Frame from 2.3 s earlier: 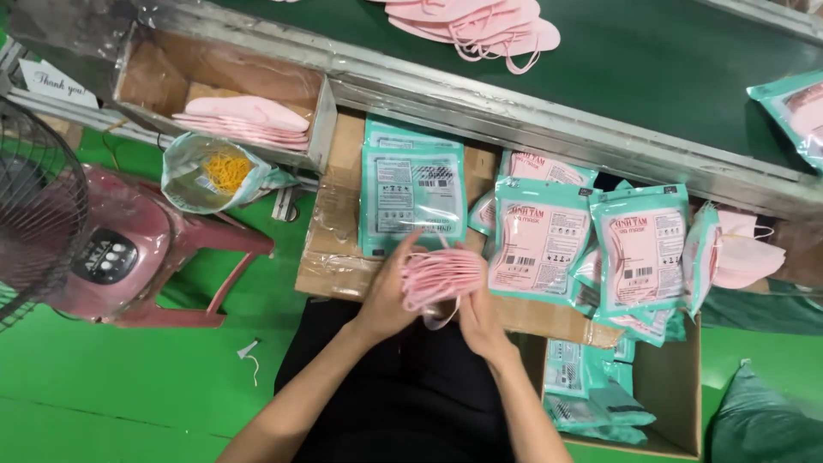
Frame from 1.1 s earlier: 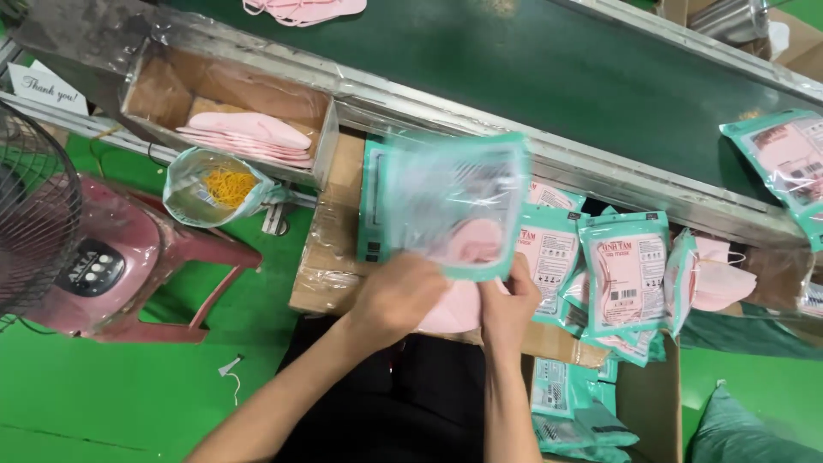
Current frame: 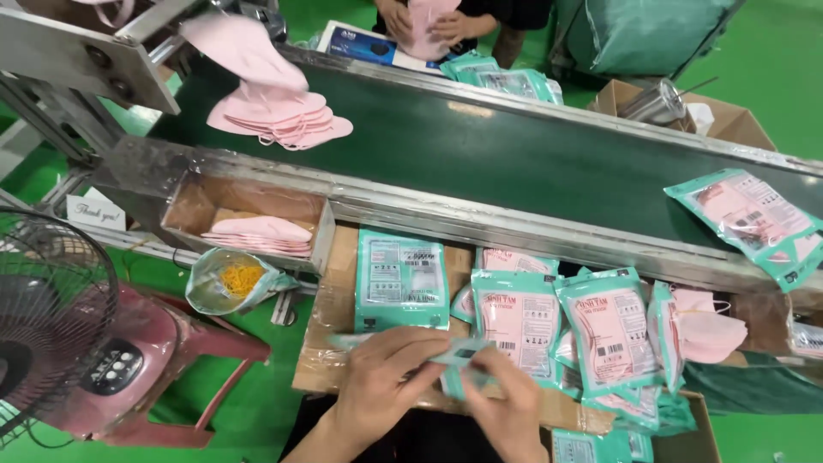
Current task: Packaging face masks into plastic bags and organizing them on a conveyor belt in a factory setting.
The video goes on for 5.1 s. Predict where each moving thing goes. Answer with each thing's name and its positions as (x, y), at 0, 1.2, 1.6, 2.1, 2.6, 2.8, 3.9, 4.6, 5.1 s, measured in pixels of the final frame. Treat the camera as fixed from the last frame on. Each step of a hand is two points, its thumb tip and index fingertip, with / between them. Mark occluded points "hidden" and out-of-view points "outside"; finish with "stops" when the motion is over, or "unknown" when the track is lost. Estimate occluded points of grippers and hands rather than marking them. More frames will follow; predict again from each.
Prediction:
stack of pink masks: (431, 360) (542, 162) stops
teal plastic mask bag: (418, 354) (540, 167) stops
teal plastic mask bag: (665, 334) (668, 349) (583, 382) (550, 392) (546, 416) (520, 410) hidden hidden hidden
stack of pink masks: hidden hidden (602, 378) (575, 390) (573, 414) (603, 454) outside (412, 367) (470, 350)
left hand: (441, 364)/(440, 342) (515, 296)/(510, 263) (560, 372)/(563, 332) (532, 391)/(549, 362) (532, 395)/(530, 335) (492, 368)/(493, 364) outside/(557, 446) (400, 393)/(383, 349) (373, 337)/(380, 320)
right hand: (463, 369)/(474, 349) (673, 363)/(709, 348) (668, 384)/(669, 360) (611, 405)/(612, 377) (613, 449)/(620, 426) outside outside (440, 380)/(462, 347) (483, 362)/(481, 352)

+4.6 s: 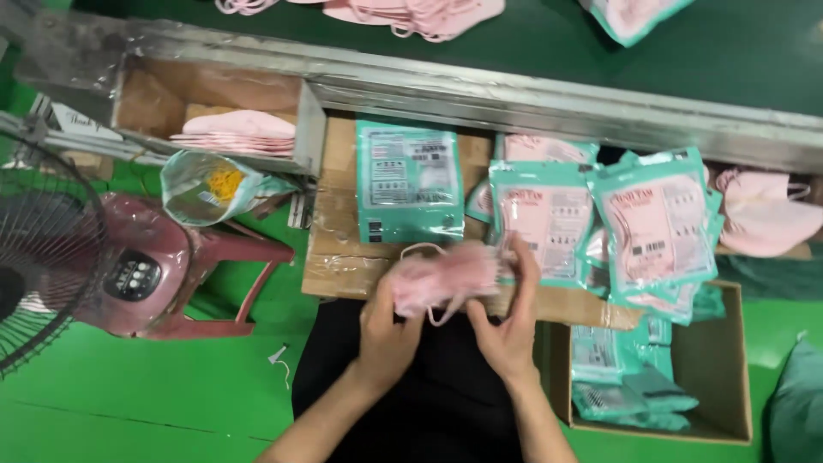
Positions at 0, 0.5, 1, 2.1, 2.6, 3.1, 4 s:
stack of pink masks: (445, 277) (511, 254) (444, 237) (469, 210) (485, 269) (476, 322) hidden
teal plastic mask bag: (409, 180) (409, 180) (398, 167) (466, 203) (493, 264) (475, 314) (754, 85)
stack of pink masks: hidden outside outside outside outside outside (466, 11)
left hand: (432, 303)/(412, 259) (403, 240)/(409, 221) (402, 229)/(406, 216) (471, 287)/(473, 265) (440, 272)/(441, 250) (453, 278)/(453, 265) (465, 39)/(477, 22)
right hand: (476, 289)/(503, 255) (526, 268)/(524, 256) (464, 228)/(466, 208) (484, 258)/(476, 244) (520, 277)/(547, 254) (544, 274)/(543, 278) (617, 176)/(649, 131)

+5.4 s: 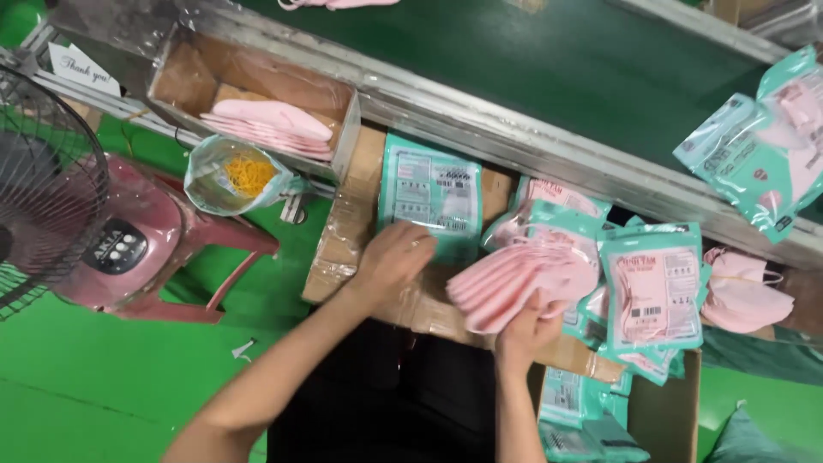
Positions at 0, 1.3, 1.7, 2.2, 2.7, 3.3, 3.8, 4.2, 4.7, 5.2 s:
stack of pink masks: (521, 283) (465, 279) (472, 243) (485, 327) (496, 337) hidden hidden hidden hidden hidden
teal plastic mask bag: (431, 195) (424, 234) (462, 241) (486, 311) (492, 332) (741, 163) stops
stack of pink masks: (341, 4) (341, 4) (341, 4) (341, 4) (341, 4) (490, 51) (503, 279) (456, 288) (540, 283) (442, 287)
left hand: (424, 256)/(429, 239) (445, 291)/(435, 264) (511, 394)/(514, 339) (448, 281)/(448, 263) (470, 300)/(474, 288) (500, 91)/(517, 73) (456, 317)/(440, 213) (445, 309)/(437, 236) (422, 272)/(423, 246) (416, 264)/(424, 248)
right hand: (530, 294)/(527, 300) (487, 279)/(507, 262) (500, 297)/(496, 292) (550, 297)/(560, 282) (529, 304)/(528, 304) (661, 224)/(707, 202) (477, 293)/(504, 252) (441, 313)/(499, 242) (556, 295)/(556, 285) (463, 269)/(470, 256)

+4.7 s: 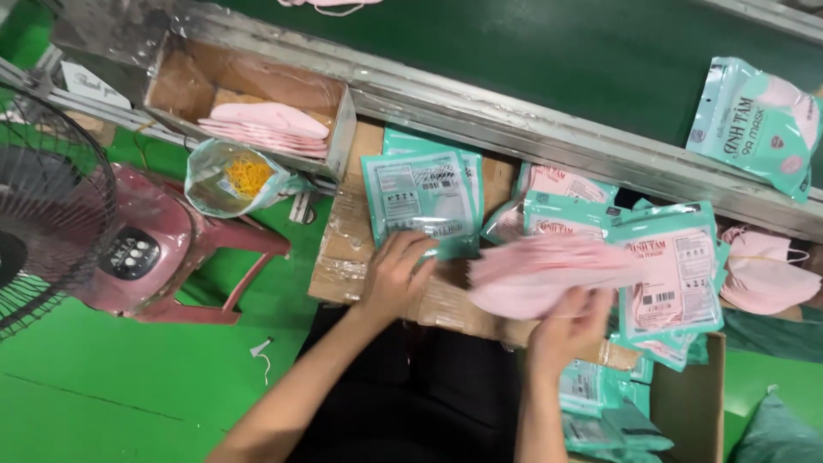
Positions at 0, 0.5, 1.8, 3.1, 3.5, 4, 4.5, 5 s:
stack of pink masks: (550, 274) (449, 281) (451, 254) (561, 299) (746, 77) stops
teal plastic mask bag: (419, 199) (414, 198) (449, 251) (520, 282) (657, 63) stops
teal plastic mask bag: (667, 271) (667, 271) (667, 271) (667, 271) (665, 312) (627, 365) (623, 378) (584, 434)
stack of pink masks: hidden hidden hidden hidden (658, 314) (620, 363) (618, 380) outside
left hand: (428, 265)/(428, 239) (422, 257)/(429, 241) (484, 357)/(484, 340) (545, 243)/(538, 219) (619, 286)/(617, 207) (576, 343)/(583, 318) (566, 332)/(574, 327) (594, 432)/(618, 424)
right hand: (569, 285)/(569, 274) (472, 260)/(479, 247) (495, 282)/(493, 277) (584, 272)/(591, 252) (675, 296)/(679, 273) (698, 412)/(700, 369) (678, 427)/(686, 406) outside

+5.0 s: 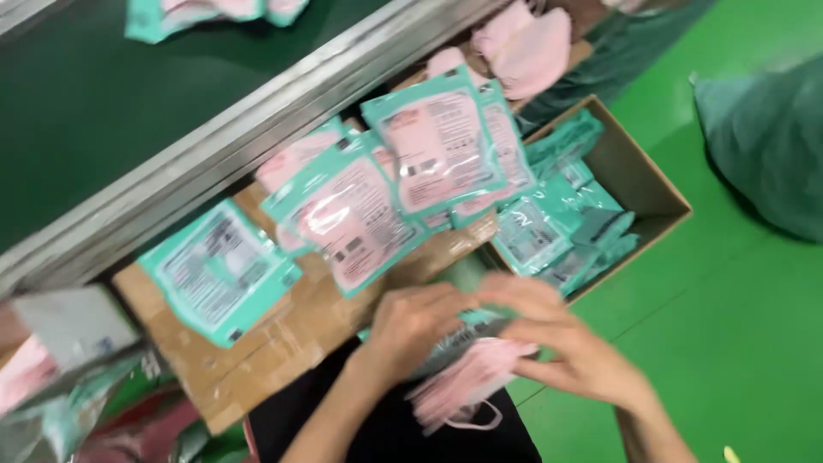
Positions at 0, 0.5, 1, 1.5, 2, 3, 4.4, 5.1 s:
stack of pink masks: (469, 379) (556, 255) (468, 270) (306, 330) (276, 316) (205, 354) (301, 401) hidden
teal plastic mask bag: (219, 271) (219, 271) (219, 271) (219, 271) (219, 271) (137, 381) (295, 381) (241, 85)
stack of pink masks: outside outside outside outside outside outside outside (238, 292)
left hand: (454, 320)/(460, 299) (447, 310)/(449, 278) (448, 320)/(414, 268) (278, 355)/(249, 329) (251, 314)/(237, 293) (225, 375)/(186, 368) (263, 382)/(250, 371) (175, 339)/(158, 307)
right hand: (519, 361)/(512, 331) (570, 262)/(568, 266) (512, 285)/(507, 274) (339, 313)/(331, 300) (280, 289)/(279, 277) (278, 354)/(277, 328) (325, 320)/(326, 313) (232, 311)/(181, 261)

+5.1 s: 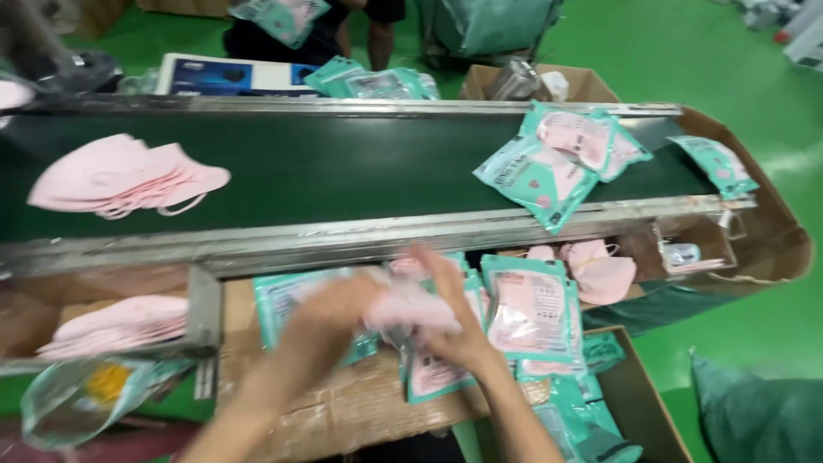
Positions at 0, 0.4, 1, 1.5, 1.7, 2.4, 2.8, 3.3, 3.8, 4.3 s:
stack of pink masks: (409, 306) (370, 374) (381, 352) (367, 366) (367, 371) (367, 368) (382, 310) (383, 379) (405, 422) hidden
teal plastic mask bag: (302, 306) (302, 306) (302, 306) (301, 308) (290, 318) (312, 326) (368, 321) (384, 363) (402, 409) (499, 266)
left hand: (361, 308)/(379, 280) (380, 401)/(333, 328) (339, 378)/(321, 342) (341, 359)/(348, 341) (332, 368)/(334, 356) (346, 379)/(327, 344) (419, 427)/(417, 408) (353, 373)/(351, 355) (379, 390)/(377, 380) (408, 362)/(384, 326)
right hand: (420, 313)/(429, 263) (377, 392)/(404, 322) (421, 358)/(426, 335) (392, 350)/(395, 330) (392, 352)/(385, 337) (391, 361)/(403, 342) (417, 359)/(407, 348) (444, 359)/(460, 328) (451, 372)/(449, 369) (495, 276)/(507, 275)

